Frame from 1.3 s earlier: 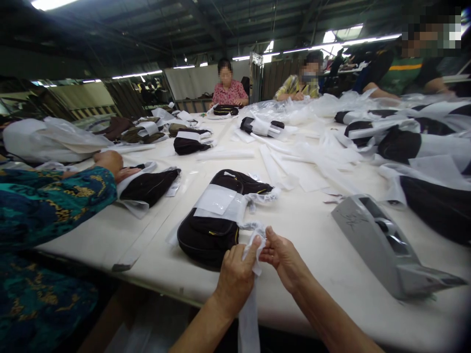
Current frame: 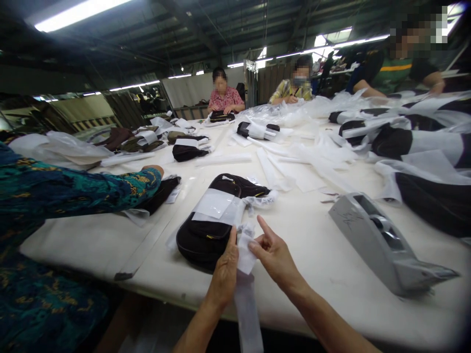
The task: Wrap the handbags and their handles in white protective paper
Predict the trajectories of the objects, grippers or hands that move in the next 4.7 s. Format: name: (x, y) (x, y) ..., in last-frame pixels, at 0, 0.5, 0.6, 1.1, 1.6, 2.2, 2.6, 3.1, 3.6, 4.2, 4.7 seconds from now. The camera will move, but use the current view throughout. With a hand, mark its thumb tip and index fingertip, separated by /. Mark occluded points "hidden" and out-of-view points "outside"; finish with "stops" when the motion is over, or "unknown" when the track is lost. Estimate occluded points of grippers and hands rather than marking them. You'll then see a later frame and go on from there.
white paper strip: (246, 277) (246, 279) (244, 279) (238, 280) (232, 278) (232, 278) (235, 280) (233, 277) (246, 279) (240, 275) (232, 272)
left hand: (237, 250)/(239, 232) (239, 245)/(245, 247) (233, 244)/(241, 249) (232, 244)/(237, 248) (230, 244)/(236, 247) (228, 244)/(235, 248) (229, 244)/(235, 247) (232, 243)/(237, 246) (239, 243)/(243, 247) (234, 250)/(239, 256) (232, 251)/(233, 258)
right hand: (252, 243)/(259, 217) (252, 242)/(260, 217) (256, 245)/(257, 226) (239, 272)/(234, 264) (239, 269)/(230, 266) (235, 274)/(227, 272) (241, 266)/(236, 263) (233, 267)/(227, 270) (250, 261)/(249, 265) (242, 253)/(248, 260) (238, 253)/(242, 254)

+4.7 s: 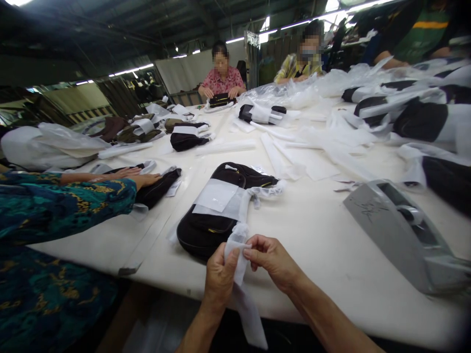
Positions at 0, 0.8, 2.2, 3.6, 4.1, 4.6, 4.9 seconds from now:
white paper strip: (238, 272) (228, 272) (242, 278) hidden hidden (216, 270) (210, 263)
small piece of clear tape: hidden hidden hidden outside outside (248, 251) (220, 237)
left hand: (238, 248)/(239, 255) (233, 246)/(232, 230) (241, 265)/(240, 247) unknown
right hand: (245, 252)/(250, 252) (237, 256)/(232, 255) (249, 258)/(250, 265) outside outside (249, 252)/(253, 255) (222, 240)/(225, 237)

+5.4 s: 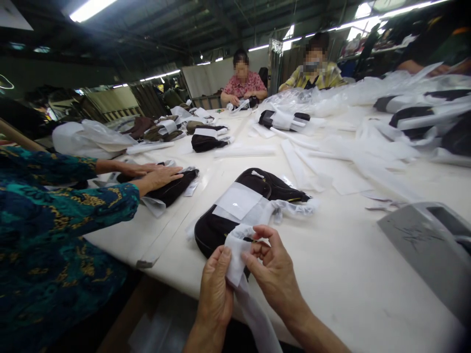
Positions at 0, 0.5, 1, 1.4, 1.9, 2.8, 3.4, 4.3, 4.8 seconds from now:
white paper strip: (237, 270) (237, 275) (236, 277) (237, 277) (237, 279) (236, 279) (264, 275) (250, 286) (244, 278)
small piece of clear tape: (247, 240) (247, 241) (254, 247) (245, 259) (245, 253) (248, 251) hidden hidden hidden
left hand: (230, 248)/(232, 246) (231, 254)/(235, 250) (230, 254)/(231, 256) (233, 254)/(231, 258) (235, 255)/(235, 262) (235, 255)/(235, 265) (266, 287)/(264, 293) (265, 290)/(257, 289) (253, 280)/(255, 282)
right hand: (244, 254)/(255, 232) (247, 255)/(256, 228) (259, 256)/(260, 242) (247, 267)/(248, 272) (246, 258)/(253, 267) (248, 258)/(252, 255) (278, 256)/(270, 251) (265, 280)/(260, 289) (269, 274)/(254, 276)

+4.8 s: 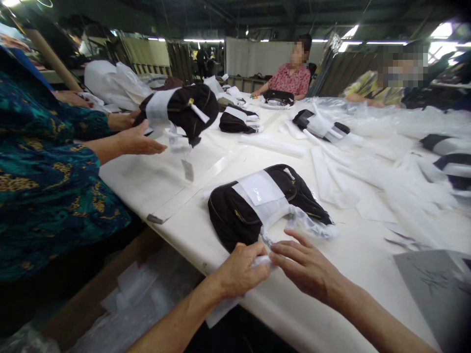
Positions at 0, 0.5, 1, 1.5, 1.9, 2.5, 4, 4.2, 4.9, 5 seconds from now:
black handbag with white paper band: (261, 202) (260, 202) (260, 201) (267, 203) (271, 199) (271, 199) (274, 200) (277, 199) stops
white paper strip: (259, 262) (266, 263) (265, 258) (275, 277) (288, 270) (287, 273) (276, 267) (286, 252) (295, 259) (292, 258)
left hand: (269, 266)/(271, 269) (277, 264)/(274, 269) (271, 253)/(266, 268) (278, 245)/(281, 249) (294, 251)/(290, 229) (301, 251)/(300, 228) (304, 239)/(297, 238) (306, 240)/(302, 238) (299, 232)/(294, 227) (298, 232)/(293, 226)
right hand: (287, 266)/(271, 263) (279, 257)/(275, 261) (287, 263)/(287, 283) (293, 237)/(288, 245) (305, 235)/(304, 230) (310, 250)/(302, 249) (281, 266)/(275, 265) (282, 263)/(278, 260) (311, 243)/(307, 251) (312, 241)/(308, 249)

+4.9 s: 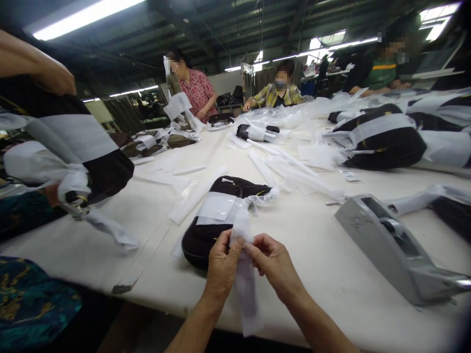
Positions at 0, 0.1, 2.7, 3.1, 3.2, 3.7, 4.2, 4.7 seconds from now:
white paper strip: (244, 265) (242, 264) hidden (239, 249) (243, 255) (246, 261) (243, 252) (243, 258)
small piece of clear tape: hidden hidden outside (458, 303) outside (253, 247) (248, 243) (244, 239)
right hand: (249, 245)/(253, 252) (249, 243)/(253, 250) outside outside (468, 314)/outside (254, 248)/(262, 257) (250, 244)/(259, 252) (247, 241)/(255, 248)

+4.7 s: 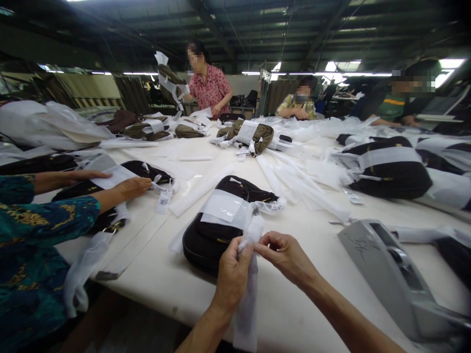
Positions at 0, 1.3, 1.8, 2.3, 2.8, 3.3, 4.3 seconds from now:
black handbag with white paper band: (223, 219) (228, 218) (222, 221) (222, 222) (225, 221) (227, 229) (261, 235)
white paper strip: (250, 265) (251, 265) (265, 272) (261, 276) (271, 281) (246, 296) (224, 293)
left hand: (251, 245)/(254, 244) (255, 252)/(237, 226) (272, 283)/(247, 237) (262, 272)/(264, 274) (261, 274)/(264, 282) (233, 253)/(240, 234) (220, 283)/(216, 276)
right hand: (257, 248)/(264, 256) (260, 250)/(260, 245) (271, 279)/(265, 268) (267, 270)/(264, 259) (270, 271)/(267, 269) unknown

